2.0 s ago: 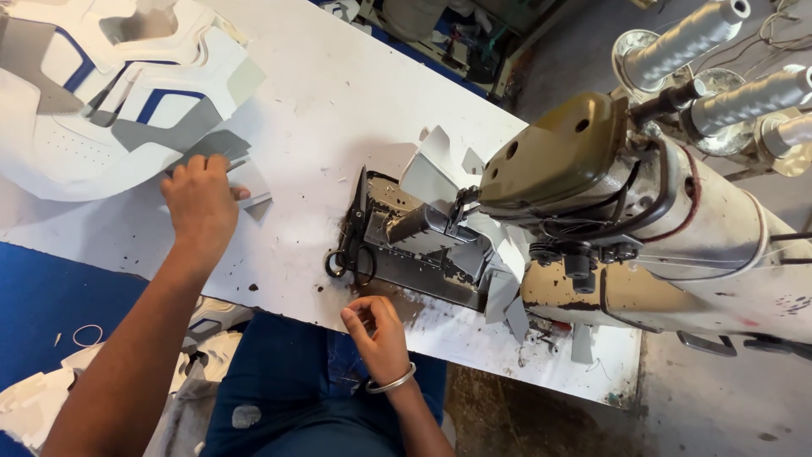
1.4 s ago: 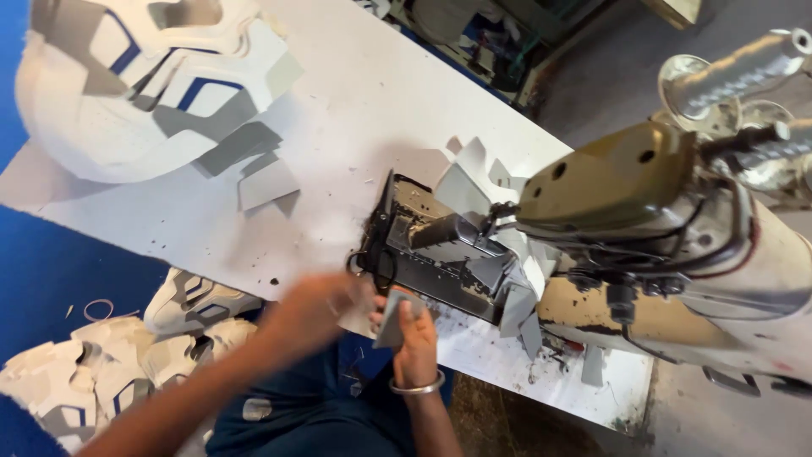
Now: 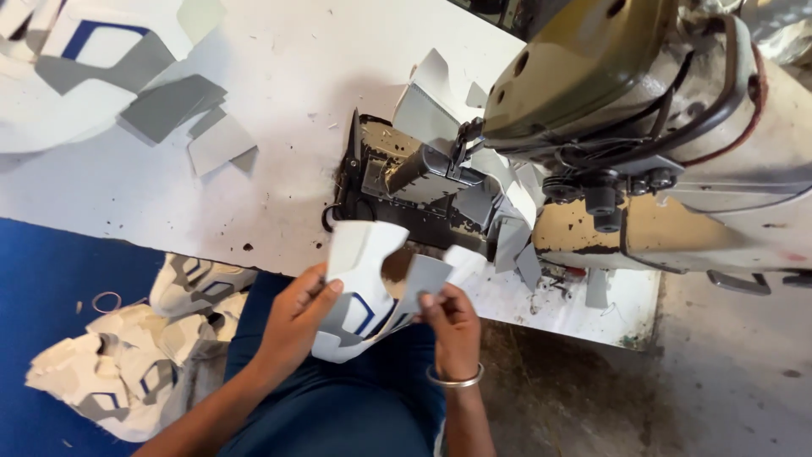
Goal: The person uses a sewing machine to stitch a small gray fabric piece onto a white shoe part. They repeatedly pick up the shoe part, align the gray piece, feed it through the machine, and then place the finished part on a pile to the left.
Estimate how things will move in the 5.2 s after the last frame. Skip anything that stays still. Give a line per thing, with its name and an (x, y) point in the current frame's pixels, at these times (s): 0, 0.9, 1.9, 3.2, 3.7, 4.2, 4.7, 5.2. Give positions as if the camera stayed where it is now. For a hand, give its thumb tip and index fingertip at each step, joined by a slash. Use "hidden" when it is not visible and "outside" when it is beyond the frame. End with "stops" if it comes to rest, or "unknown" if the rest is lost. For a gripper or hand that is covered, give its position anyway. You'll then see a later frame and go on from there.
white shoe upper with gray and blue trim: (368, 294) (363, 316) (405, 328) (430, 199) (439, 193) (447, 174) (444, 120) (459, 124)
small gray fabric piece: (425, 282) (353, 288) (391, 304) (421, 154) (427, 142) (410, 148) (414, 128) (422, 112)
left hand: (334, 286)/(340, 264) (339, 316)/(349, 311) (393, 320)/(406, 299) (419, 183)/(426, 153) (430, 156)/(449, 123) (427, 173)/(433, 133) (438, 146)/(429, 99) (375, 32)/outside
right hand: (433, 298)/(438, 288) (359, 310)/(382, 283) (395, 343)/(408, 320) (434, 211)/(461, 194) (446, 195)/(463, 177) (475, 196)/(484, 181) (489, 197)/(496, 182) (344, 206)/(367, 197)

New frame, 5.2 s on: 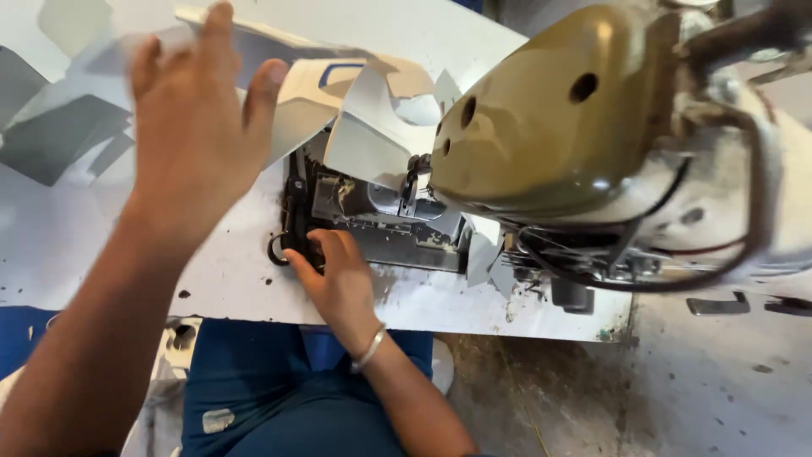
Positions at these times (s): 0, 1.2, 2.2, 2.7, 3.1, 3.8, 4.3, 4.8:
black scissors: (294, 197) (302, 218) (286, 223) stops
white shoe upper with gray and blue trim: outside outside outside outside outside (337, 299) (352, 332) (351, 349)
small gray fabric piece: hidden hidden (317, 283) (379, 332) (381, 346) (459, 308) (387, 320) (338, 310)
left hand: (273, 68)/(224, 5) (199, 45)/outside (294, 338)/(290, 304) outside outside (275, 332)/(271, 308) (313, 341)/(323, 316) (306, 360)/(326, 329)
right hand: (285, 258)/(312, 241) (298, 253)/(308, 252) (322, 297)/(307, 279) (378, 320)/(369, 319) (380, 336)/(372, 331) (467, 320)/(470, 308) (395, 342)/(399, 322) (343, 345)/(347, 314)

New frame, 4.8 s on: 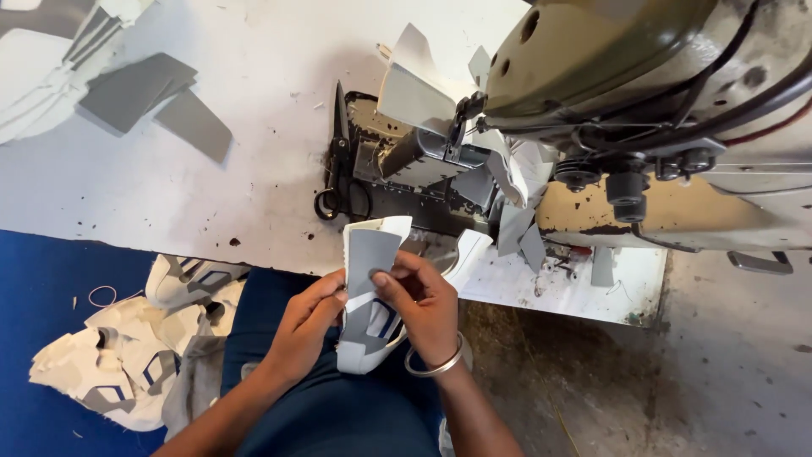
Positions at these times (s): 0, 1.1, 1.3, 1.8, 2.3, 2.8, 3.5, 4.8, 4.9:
white shoe upper with gray and blue trim: (378, 302) (382, 322) (388, 330) (418, 321) (421, 231) (425, 209) (444, 194) (457, 102) (457, 102)
small gray fabric piece: (370, 260) (363, 292) (367, 300) (405, 285) (419, 169) (423, 149) (436, 117) (423, 96) (423, 96)
left hand: (341, 296)/(360, 273) (352, 325)/(361, 309) (363, 333)/(369, 312) (409, 299)/(422, 275) (430, 171)/(438, 149) (418, 182)/(428, 147) (444, 139)/(459, 104) (371, 51)/(373, 38) outside
right hand: (380, 281)/(384, 255) (378, 321)/(386, 299) (385, 331)/(396, 308) (413, 327)/(431, 292) (427, 218)/(446, 192) (434, 197)/(461, 183) (461, 180)/(471, 161) (351, 201)/(370, 190) (331, 190)/(355, 176)

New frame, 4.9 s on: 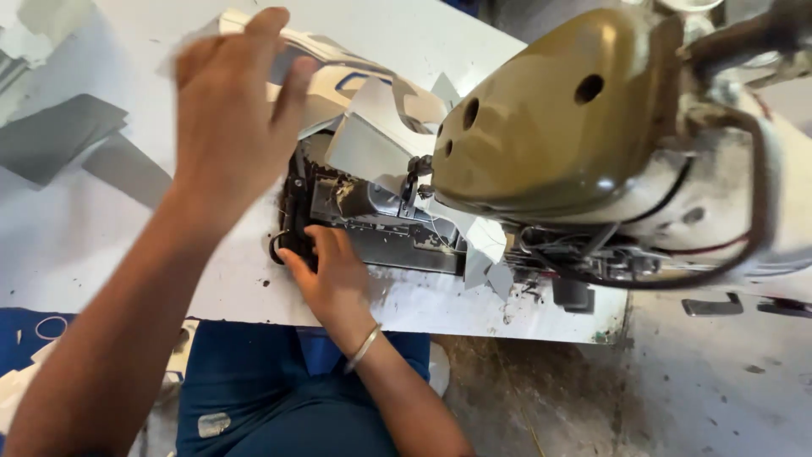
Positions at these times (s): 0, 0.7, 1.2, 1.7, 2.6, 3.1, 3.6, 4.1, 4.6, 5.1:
black scissors: (294, 203) (329, 187) (310, 220) (297, 208) stops
white shoe upper with gray and blue trim: (332, 79) (145, 66) outside hidden hidden hidden hidden hidden hidden hidden
white shoe upper with gray and blue trim: hidden hidden outside outside outside outside (33, 312) (331, 328) (305, 370) (307, 374)
small gray fabric piece: (127, 170) hidden hidden (216, 281) (348, 336) (337, 339) (398, 311) (421, 311) (324, 321) (309, 323)
left hand: (304, 68)/(277, 21) (280, 128)/(264, 123) (180, 75)/(140, 3) (203, 351)/(214, 309) (113, 174)/(65, 126) outside outside (254, 335)/(265, 312) (279, 383)/(281, 339) (266, 380)/(288, 351)
right hand: (281, 255)/(306, 237) (298, 248)/(302, 250) (297, 249)/(311, 253) (273, 306)/(269, 311) (334, 327)/(323, 335) (320, 337)/(313, 340) (401, 329)/(393, 315) (424, 332)/(426, 333) (324, 362)/(326, 343) (301, 371)/(303, 345)

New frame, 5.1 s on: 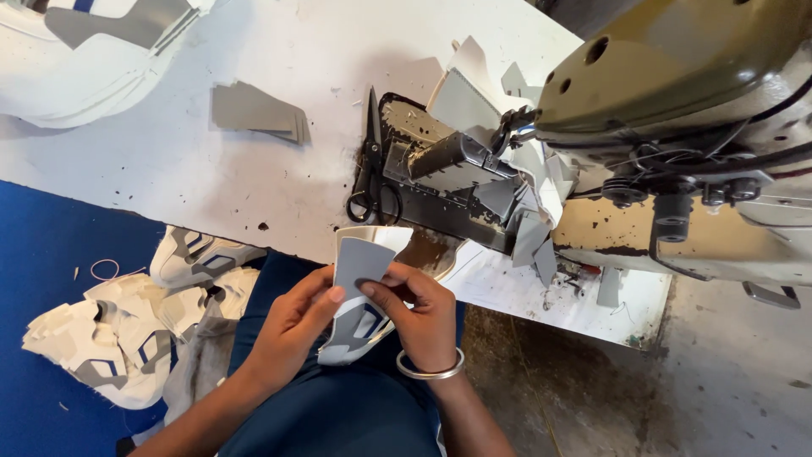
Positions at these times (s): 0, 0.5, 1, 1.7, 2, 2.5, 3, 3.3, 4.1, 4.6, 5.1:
black scissors: (372, 163) (372, 163) (372, 163) (372, 163) (372, 163) (372, 163) (372, 163) (372, 163) (372, 163) (372, 163) (376, 189)
white shoe upper with gray and blue trim: (495, 127) (495, 127) (495, 127) (495, 127) (495, 127) (495, 127) (495, 127) (495, 127) (495, 127) (495, 127) (426, 31)
white shoe upper with gray and blue trim: (365, 302) (370, 311) (398, 337) (459, 266) (469, 218) (463, 203) (474, 189) (478, 180) (471, 156) (491, 111) (491, 111)
small gray fabric piece: (464, 107) (464, 107) (464, 107) (464, 107) (464, 107) (464, 107) (464, 107) (464, 107) (464, 107) (464, 107) (393, 82)
small gray fabric piece: (363, 267) (354, 276) (379, 309) (451, 222) (468, 172) (462, 154) (475, 133) (476, 122) (443, 126) (460, 103) (460, 103)
left hand: (335, 294)/(353, 277) (339, 308)/(354, 285) (382, 318)/(368, 254) (461, 232)/(476, 201) (471, 187)/(485, 156) (453, 189)/(465, 155) (467, 161)/(481, 127) (480, 140)/(504, 111) (473, 143)/(467, 92) (461, 146)/(462, 101) (436, 45)/outside
right hand: (369, 290)/(373, 268) (366, 301)/(384, 278) (393, 340)/(395, 322) (450, 269)/(458, 263) (464, 223)/(467, 210) (464, 205)/(489, 194) (473, 205)/(494, 183) (483, 187)/(496, 168) (509, 195)/(526, 175) (532, 218)/(531, 197) (372, 231)/(390, 220)

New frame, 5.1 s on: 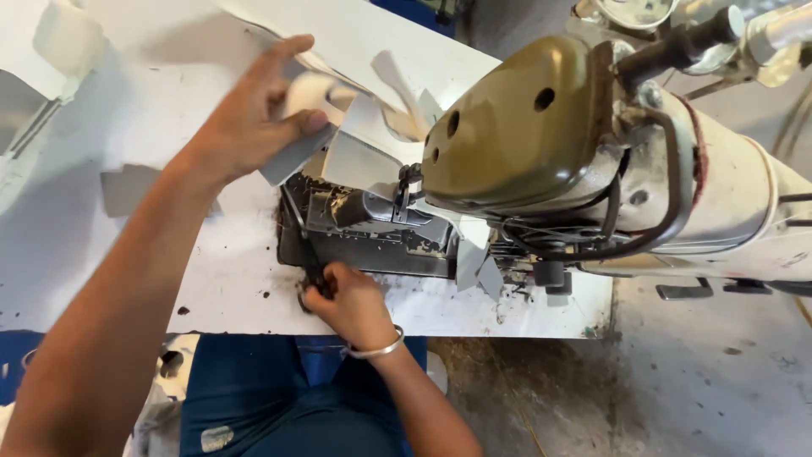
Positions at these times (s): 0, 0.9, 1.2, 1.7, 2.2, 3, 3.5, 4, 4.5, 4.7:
black scissors: (308, 248) (309, 221) (290, 227) (289, 240) stops
white shoe upper with gray and blue trim: (324, 95) (266, 10) hidden hidden hidden hidden hidden hidden hidden hidden
white shoe upper with gray and blue trim: hidden outside outside outside outside (322, 367) (311, 404) (308, 403) (314, 399) (317, 399)
small gray fabric piece: (294, 155) (300, 18) hidden hidden hidden hidden hidden hidden hidden hidden
small gray fabric piece: hidden hidden (122, 184) (296, 316) (340, 347) (414, 313) (314, 348) (313, 347) (303, 355) (305, 357)
left hand: (328, 119)/(312, 46) (197, 76)/(186, 43) (153, 196)/(94, 175) (237, 278)/(231, 270) outside (267, 351)/(261, 323) (284, 378)/(307, 352) (297, 382)/(310, 364) (285, 390)/(300, 370) (286, 390)/(302, 373)
right hand: (309, 295)/(327, 279) (293, 261)/(319, 265) (306, 276)/(322, 270) (298, 319)/(304, 304) (340, 346)/(340, 341) (419, 333)/(425, 327) (329, 369)/(330, 349) (322, 374)/(326, 353) (319, 381)/(332, 368) (320, 385)/(333, 371)

